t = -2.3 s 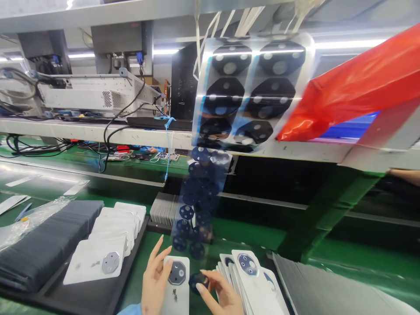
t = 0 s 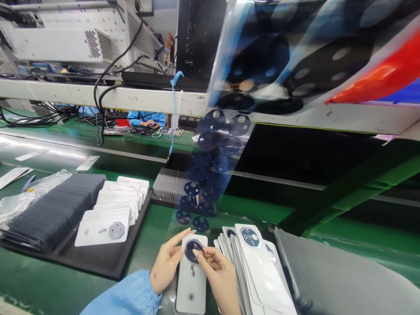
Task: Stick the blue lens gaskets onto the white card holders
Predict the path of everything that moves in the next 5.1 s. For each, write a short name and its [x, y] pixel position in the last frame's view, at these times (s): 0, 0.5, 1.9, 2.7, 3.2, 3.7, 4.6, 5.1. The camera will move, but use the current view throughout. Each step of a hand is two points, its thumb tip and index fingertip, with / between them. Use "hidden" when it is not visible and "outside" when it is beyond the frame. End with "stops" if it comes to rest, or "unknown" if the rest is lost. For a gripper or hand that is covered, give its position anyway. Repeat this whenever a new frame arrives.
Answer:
round blue lens gasket: [194, 251] [194, 251] [193, 250] [191, 249] [196, 256] [219, 248] hidden hidden
white phone back cover: [192, 273] [192, 273] [192, 274] [192, 272] [198, 280] [220, 271] hidden hidden
left hand: [189, 245]/[192, 229] [189, 245]/[192, 229] [190, 248]/[192, 229] [190, 247]/[181, 230] [193, 253]/[189, 243] [194, 253]/[203, 245] [219, 239]/[225, 245] [236, 246]/[232, 226]
right hand: [196, 251]/[198, 254] [196, 252]/[198, 254] [196, 251]/[197, 254] [199, 251]/[196, 256] [198, 247]/[198, 246] [217, 272]/[222, 247] [240, 270]/[265, 251] [246, 267]/[263, 245]

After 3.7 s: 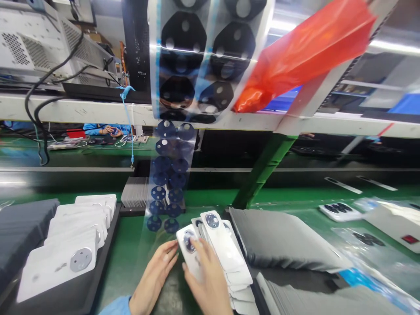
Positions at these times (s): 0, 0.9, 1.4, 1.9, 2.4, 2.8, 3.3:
pile of white phone back covers: [224, 258] [209, 255] [211, 255] [211, 264] [211, 264] [210, 268] [209, 270]
stack of dark phone back covers: hidden hidden hidden [224, 222] [226, 234] [226, 223] [222, 227]
left hand: [167, 253]/[175, 243] [190, 234]/[196, 237] [203, 234]/[199, 219] [205, 242]/[207, 231] [201, 234]/[204, 228] [202, 236]/[203, 228] [199, 232]/[202, 227]
right hand: [191, 263]/[192, 239] [210, 255]/[225, 231] [213, 250]/[223, 227] [217, 238]/[221, 227] [230, 229]/[231, 230] [217, 232]/[223, 225] [219, 219]/[226, 219]

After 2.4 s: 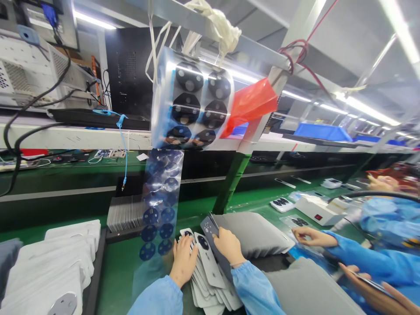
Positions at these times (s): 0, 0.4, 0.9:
stack of dark phone back covers: [215, 241] [213, 231] [210, 235]
right hand: [217, 235]/[218, 236] [207, 241]/[210, 233] [207, 228]/[212, 226]

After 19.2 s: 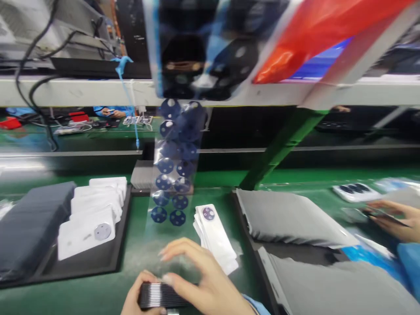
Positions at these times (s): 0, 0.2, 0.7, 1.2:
stack of dark phone back covers: [161, 295] [152, 298] stops
left hand: [164, 306]/[156, 288] [164, 309]/[157, 289] outside/[157, 281] outside/[149, 269]
right hand: [167, 282]/[166, 271] [156, 288]/[150, 286] [156, 292]/[152, 289] [163, 293]/[152, 275]

